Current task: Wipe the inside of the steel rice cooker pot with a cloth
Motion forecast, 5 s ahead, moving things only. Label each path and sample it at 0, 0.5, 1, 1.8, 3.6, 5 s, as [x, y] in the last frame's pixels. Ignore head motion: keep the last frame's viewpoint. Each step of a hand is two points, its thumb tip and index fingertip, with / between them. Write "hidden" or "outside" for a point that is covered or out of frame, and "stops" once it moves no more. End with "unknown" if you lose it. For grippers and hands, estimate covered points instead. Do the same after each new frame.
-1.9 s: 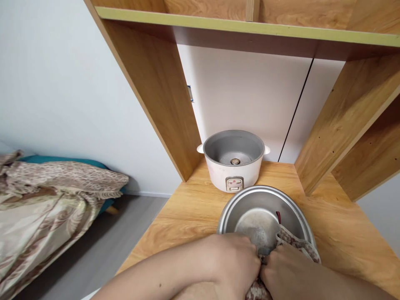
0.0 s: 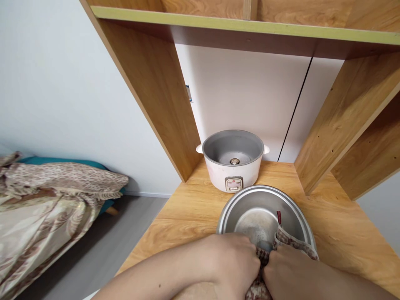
left hand: outside/[233, 288] outside/[233, 290] outside/[233, 295] outside/[232, 291] outside/[232, 291] outside/[231, 295]

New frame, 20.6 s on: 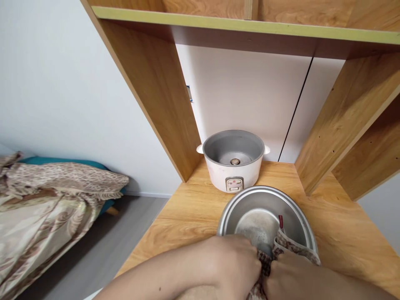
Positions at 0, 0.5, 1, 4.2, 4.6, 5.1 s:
brown checkered cloth: [277, 253] [277, 251] [278, 250] hidden [278, 250] [286, 255]
left hand: outside/[229, 296] outside/[230, 297] outside/[230, 296] outside/[236, 295] outside/[229, 295] outside/[234, 286]

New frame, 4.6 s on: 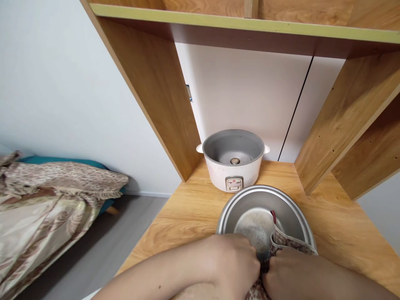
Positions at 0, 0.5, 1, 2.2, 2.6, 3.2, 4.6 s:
brown checkered cloth: [277, 249] [285, 254] [277, 251] [276, 254] [282, 254] [282, 254] hidden
left hand: outside/[229, 293] outside/[234, 285] outside/[231, 281] outside/[228, 290] outside/[229, 290] outside/[229, 289] outside/[232, 279]
right hand: outside/[275, 299] outside/[273, 299] outside outside outside outside unknown

